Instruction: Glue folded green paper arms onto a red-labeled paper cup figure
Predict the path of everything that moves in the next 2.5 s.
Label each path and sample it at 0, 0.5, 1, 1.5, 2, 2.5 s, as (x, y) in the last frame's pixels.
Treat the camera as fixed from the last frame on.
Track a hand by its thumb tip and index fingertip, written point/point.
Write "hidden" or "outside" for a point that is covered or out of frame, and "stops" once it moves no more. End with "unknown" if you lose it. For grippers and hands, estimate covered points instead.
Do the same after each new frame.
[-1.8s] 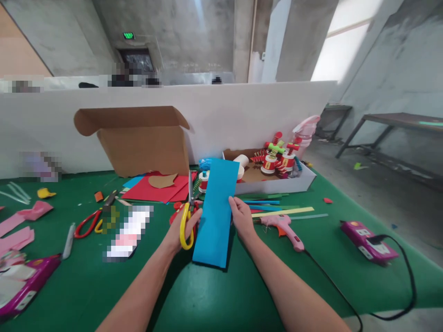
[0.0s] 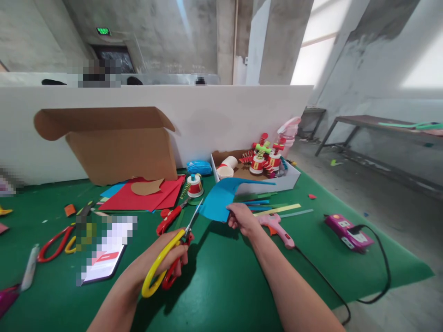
blue paper sheet: (223, 196) (212, 199) (230, 185) (225, 188) (220, 186) (221, 187)
scissors with one yellow and one red handle: (176, 246) (176, 244) (172, 243) (184, 253) (191, 246) (191, 246)
left hand: (194, 246)/(191, 248) (192, 246)/(196, 241) (187, 245)/(190, 240) (187, 257)/(188, 254) (186, 248)/(191, 240) (183, 244)/(190, 238)
right hand: (224, 207)/(227, 212) (221, 206)/(229, 213) (224, 195)/(228, 204) (221, 198)/(224, 200) (213, 202)/(216, 206) (210, 212)/(213, 207)

